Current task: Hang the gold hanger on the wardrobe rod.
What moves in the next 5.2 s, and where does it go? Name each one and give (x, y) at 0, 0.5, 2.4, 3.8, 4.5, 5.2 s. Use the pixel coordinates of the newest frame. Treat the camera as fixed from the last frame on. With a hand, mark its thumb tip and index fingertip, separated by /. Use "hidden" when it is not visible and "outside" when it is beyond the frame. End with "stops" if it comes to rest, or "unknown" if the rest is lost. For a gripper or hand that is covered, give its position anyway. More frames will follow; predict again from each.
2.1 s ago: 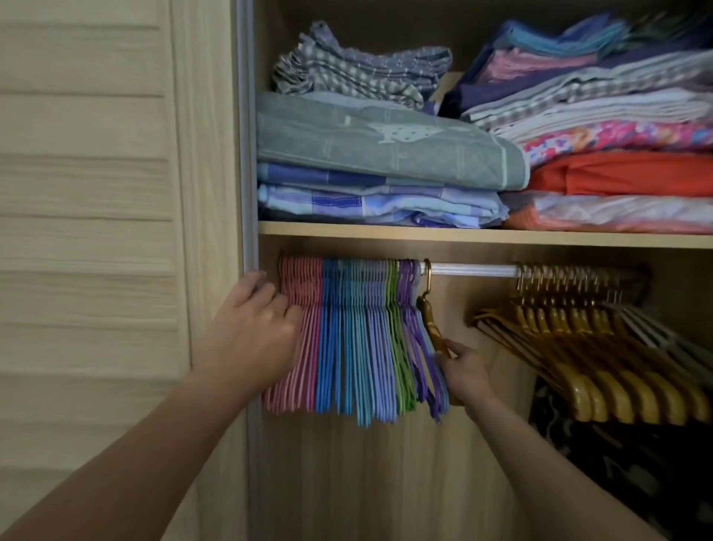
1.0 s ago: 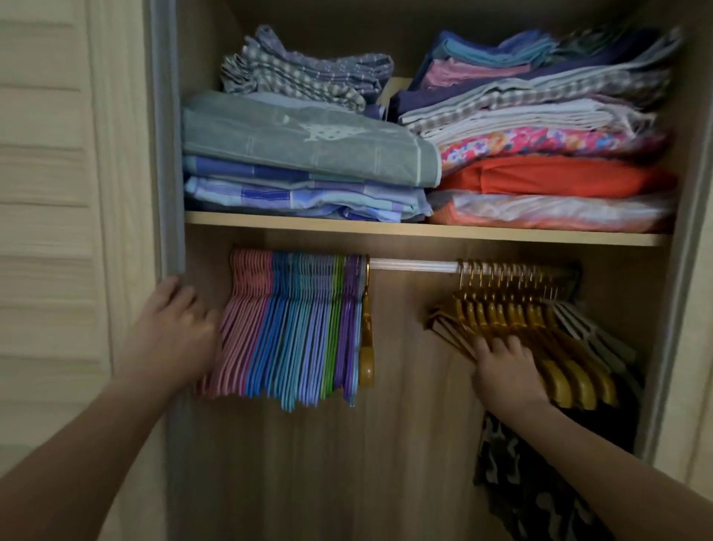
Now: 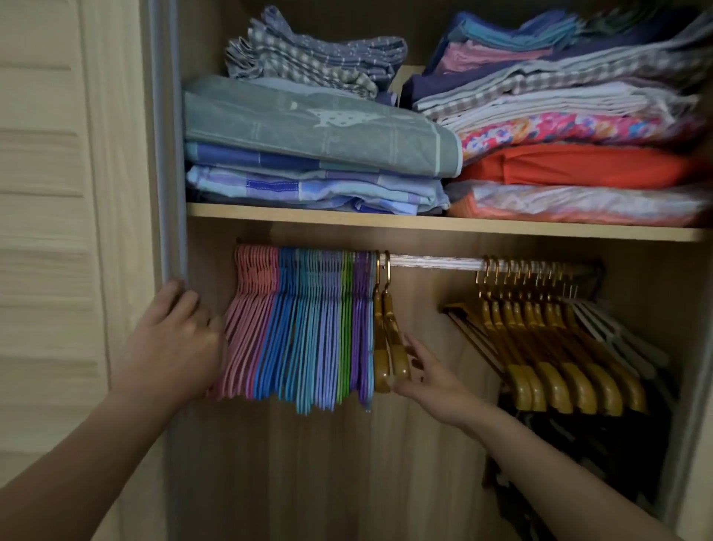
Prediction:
gold hanger: (494, 338) (487, 333) outside (454, 341) (411, 319) (406, 331)
left hand: (207, 331)/(189, 338) (214, 333)/(197, 344) outside (314, 292)/(318, 249) (312, 267)/(305, 207) (350, 268)/(343, 206)
right hand: (382, 380)/(389, 333) (506, 402)/(502, 339) outside (482, 373)/(483, 374) (424, 338)/(420, 343) (513, 439)/(519, 384)

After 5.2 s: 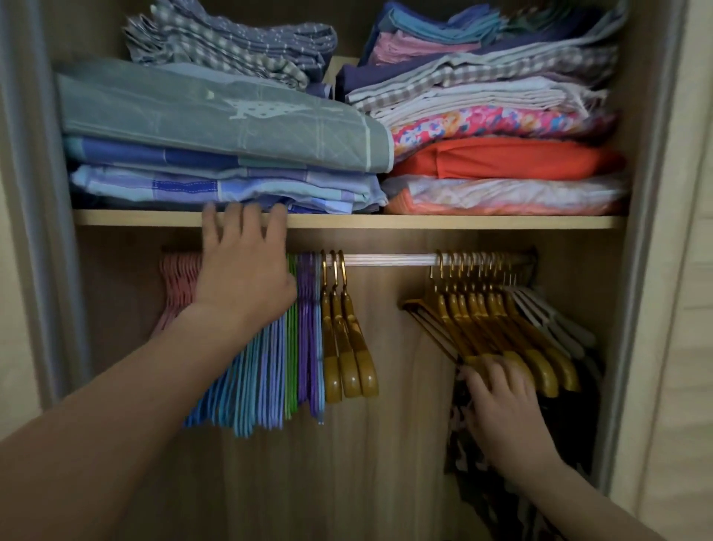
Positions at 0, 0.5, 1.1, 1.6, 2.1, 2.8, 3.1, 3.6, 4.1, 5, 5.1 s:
gold hanger: (443, 326) (445, 321) (427, 302) (394, 512) outside outside outside (422, 479) (393, 307) (371, 331) (371, 331)
left hand: (282, 274)/(270, 206) (312, 268)/(302, 205) (312, 271)/(301, 207) (322, 299)/(314, 243) outside outside outside (297, 420)/(314, 411) (277, 269)/(275, 209) (297, 271)/(275, 205) (351, 312)/(337, 249)
right hand: (464, 434)/(466, 377) (481, 392)/(473, 333) (443, 287)/(437, 277) (435, 466)/(427, 472) outside outside outside (458, 530)/(451, 529) (413, 332)/(411, 330) (450, 388)/(453, 355) (468, 397)/(462, 344)

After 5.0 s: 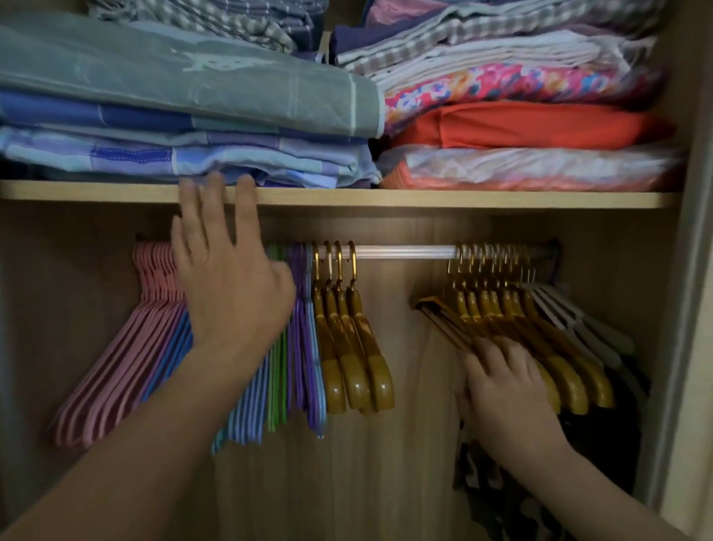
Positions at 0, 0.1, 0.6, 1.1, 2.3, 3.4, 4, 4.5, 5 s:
gold hanger: (462, 327) (463, 328) (467, 324) (437, 316) outside (408, 344) (470, 362) stops
gold hanger: hidden hidden hidden hidden (479, 334) (479, 334) (479, 334) (474, 332) (465, 316)
left hand: (269, 259)/(239, 177) (334, 309)/(317, 232) (380, 423)/(379, 393) (386, 418)/(393, 390) outside (324, 421)/(337, 358) (330, 457)/(347, 387) (342, 452)/(359, 383) (386, 420)/(390, 341)
right hand: (457, 402)/(461, 363) (478, 413)/(472, 350) (496, 364)/(490, 323) (469, 330)/(456, 313) outside (397, 347)/(395, 354) (473, 431)/(461, 385) (524, 411)/(500, 349) (482, 353)/(479, 313)

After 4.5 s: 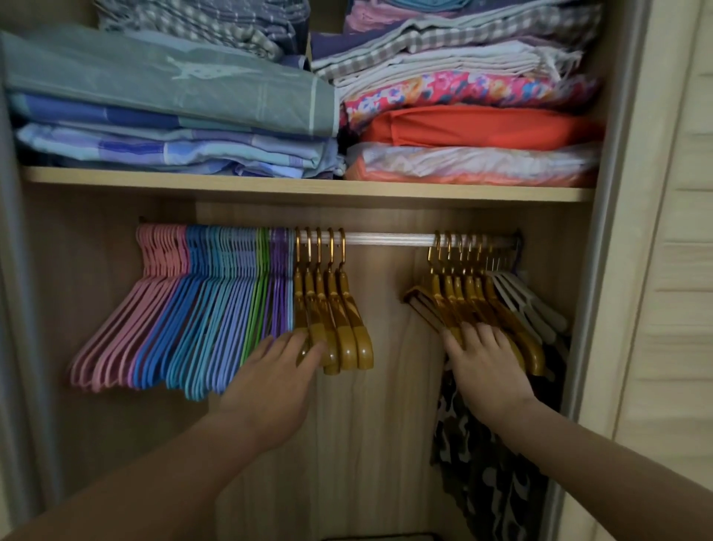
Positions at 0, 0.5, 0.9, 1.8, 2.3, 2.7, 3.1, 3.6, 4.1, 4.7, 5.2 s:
gold hanger: (325, 307) (325, 307) (325, 307) (330, 295) (345, 309) stops
gold hanger: (339, 307) (339, 307) (333, 300) (360, 309) stops
gold hanger: (438, 312) (429, 297) (424, 296) (415, 297) (405, 297) (400, 280) (390, 475) outside outside (440, 369) (401, 293)
left hand: (300, 399)/(319, 344) (339, 375)/(345, 309) (339, 352)/(352, 310) (328, 346)/(336, 305) (312, 363)/(331, 295) (295, 394)/(298, 329) outside/(276, 510) outside outside (318, 422)/(331, 425) (290, 354)/(303, 359)
right hand: (462, 375)/(445, 322) (425, 323)/(427, 290) (432, 326)/(425, 295) (420, 329)/(413, 298) (415, 329)/(407, 298) (407, 297)/(403, 276) (410, 466)/(399, 458) outside outside (462, 413)/(459, 413) (410, 312)/(414, 307)

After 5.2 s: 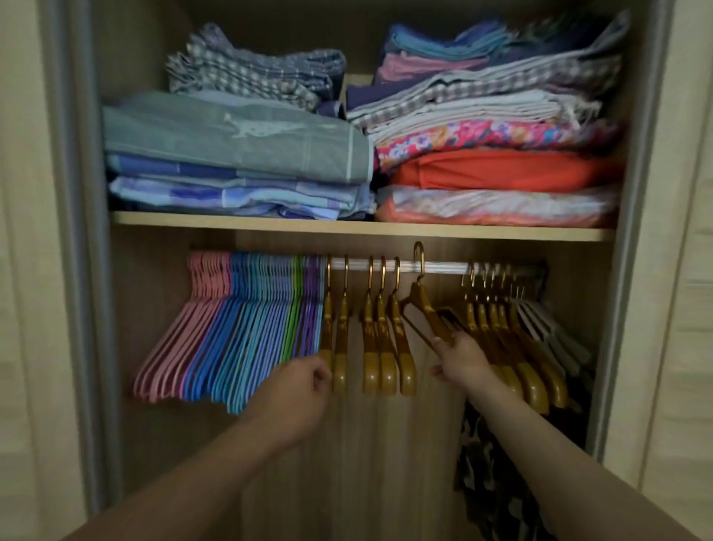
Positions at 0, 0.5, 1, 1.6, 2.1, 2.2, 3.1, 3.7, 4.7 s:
gold hanger: (426, 317) (418, 327) (416, 330) stops
gold hanger: (476, 341) (476, 341) (476, 341) (467, 331) (450, 306) (442, 304) outside outside (473, 459)
left hand: (325, 378)/(337, 382) (315, 381)/(329, 383) (324, 378)/(334, 379) (332, 387)/(344, 389) (334, 381)/(346, 388) (342, 388)/(355, 393) outside outside (402, 466)/(411, 447)
right hand: (435, 340)/(438, 335) (417, 342)/(411, 353) (427, 329)/(424, 344) (501, 398)/(481, 346) (475, 328)/(468, 300) (463, 332)/(456, 303) outside outside (514, 526)/(510, 535)

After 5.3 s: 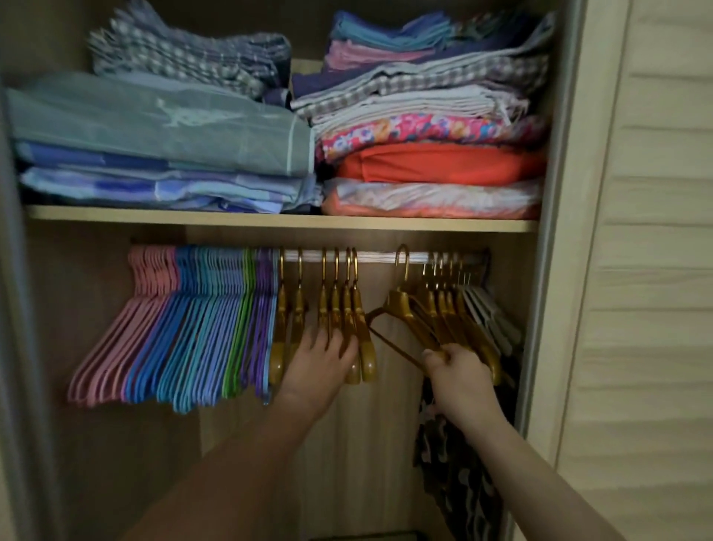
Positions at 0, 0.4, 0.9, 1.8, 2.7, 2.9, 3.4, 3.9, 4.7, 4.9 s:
gold hanger: (323, 316) (324, 315) (313, 317) (309, 314) (308, 324) stops
gold hanger: (336, 316) (337, 315) (326, 317) (323, 315) (321, 323) stops
gold hanger: (349, 318) (349, 318) (339, 318) (335, 315) (333, 323) stops
gold hanger: (407, 320) (394, 302) (384, 296) (368, 317) (370, 325) stops
gold hanger: (441, 330) (441, 330) (441, 330) (441, 330) (430, 321) (436, 319) (414, 310) outside outside outside
left hand: (330, 374)/(354, 325) (347, 374)/(356, 335) (327, 365)/(342, 336) (318, 376)/(328, 343) (264, 414)/(273, 374) (259, 415)/(268, 379) (269, 415)/(277, 382) outside outside outside
right hand: (430, 348)/(438, 340) (413, 319)/(418, 316) (397, 312)/(403, 311) (369, 330)/(370, 342) (452, 379)/(442, 332) (447, 334)/(457, 309) (429, 309)/(433, 295) (446, 490)/(436, 494) outside outside

